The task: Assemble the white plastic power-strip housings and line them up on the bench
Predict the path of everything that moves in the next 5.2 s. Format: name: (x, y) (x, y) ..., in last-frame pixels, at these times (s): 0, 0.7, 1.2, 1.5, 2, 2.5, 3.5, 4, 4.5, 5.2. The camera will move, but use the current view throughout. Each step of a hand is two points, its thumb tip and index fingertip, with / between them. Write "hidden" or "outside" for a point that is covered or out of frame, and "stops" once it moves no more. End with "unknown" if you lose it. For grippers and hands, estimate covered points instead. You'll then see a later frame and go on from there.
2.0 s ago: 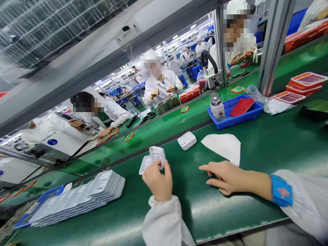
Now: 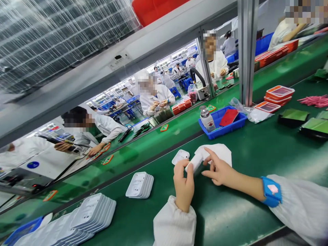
white plastic power-strip housing: (195, 162) (198, 169) (199, 170) (198, 165) (200, 164) (148, 170) (109, 206) stops
white plastic power-strip housing: (180, 157) (180, 157) (180, 157) (180, 157) (180, 157) (180, 157) (180, 157) (180, 157) (180, 157) (191, 167)
short stack of white housings: (140, 186) (140, 186) (140, 186) (140, 186) (140, 186) (140, 186) (113, 210) (111, 208) stops
left hand: (189, 165)/(192, 164) (198, 171)/(193, 162) (192, 162)/(199, 172) (190, 163)/(197, 164) (192, 164)/(198, 164) (156, 177)/(155, 173) (124, 209)/(103, 214) (91, 218)/(87, 222) unknown
right hand: (203, 174)/(203, 149) (202, 168)/(206, 167) (203, 164)/(210, 171) (204, 158)/(209, 169) (204, 161)/(203, 157) (204, 171)/(202, 162) (206, 179)/(204, 176) (205, 180)/(205, 180) (207, 188)/(204, 184) (208, 178)/(199, 158)

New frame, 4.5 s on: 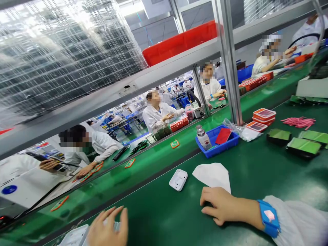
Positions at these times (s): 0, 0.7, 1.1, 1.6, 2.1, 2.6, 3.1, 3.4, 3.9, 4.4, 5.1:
white plastic power-strip housing: (178, 180) (190, 190) (197, 199) (197, 196) (197, 192) (203, 194) (194, 200) (195, 191) (192, 186) (188, 189) (185, 185)
white wiping cloth: (214, 176) (214, 176) (214, 176) (214, 176) (214, 176) (214, 176) (214, 176) (214, 176) (214, 179) (191, 182) (198, 178)
right hand: (208, 214)/(204, 209) (207, 201)/(198, 178) (204, 205)/(206, 201) (204, 199)/(205, 197) (207, 192)/(202, 190) (207, 201)/(201, 197) (207, 201)/(205, 203) (205, 191)/(203, 193) (209, 170)/(208, 171) (194, 187)/(187, 177) (195, 174)/(194, 176)

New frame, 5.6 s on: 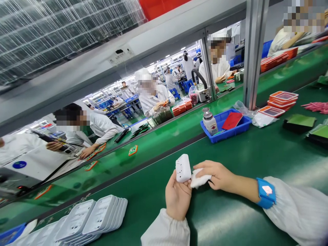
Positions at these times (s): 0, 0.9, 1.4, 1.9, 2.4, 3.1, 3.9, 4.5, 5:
white plastic power-strip housing: (183, 168) (196, 175) (196, 174) (196, 174) (196, 171) (192, 169) (198, 169) (199, 170) (182, 173)
white wiping cloth: (200, 178) (211, 162) (211, 162) (211, 162) (211, 162) (211, 162) (211, 162) (211, 162) (212, 158)
left hand: (178, 171)/(182, 166) (186, 171)/(195, 167) (186, 171)/(195, 167) (185, 171)/(195, 167) (189, 172)/(196, 163) (182, 169)/(189, 164) (200, 179)/(197, 166) (200, 179)/(197, 166) (190, 177)/(188, 172)
right hand: (209, 179)/(195, 176) (200, 165)/(196, 161) (199, 164)/(196, 167) (198, 164)/(195, 167) (198, 179)/(195, 159) (199, 184)/(195, 159) (201, 177)/(197, 162) (202, 174)/(198, 161) (210, 167)/(206, 164)

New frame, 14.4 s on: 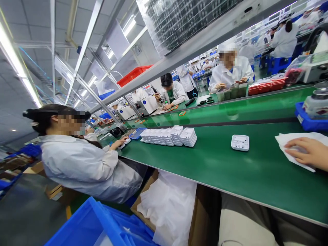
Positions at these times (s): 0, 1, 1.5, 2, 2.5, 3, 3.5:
white wiping cloth: (300, 148) (297, 146) (303, 146) (327, 138) stops
thick bundle of white housings: hidden hidden hidden (258, 134) (288, 116) (280, 119) (281, 119)
right hand: (288, 153)/(284, 149) (285, 150)/(283, 149) (289, 150)/(287, 149) (307, 144)/(283, 145) (306, 125)/(287, 120) (285, 144)/(280, 117) (293, 129)/(290, 109)

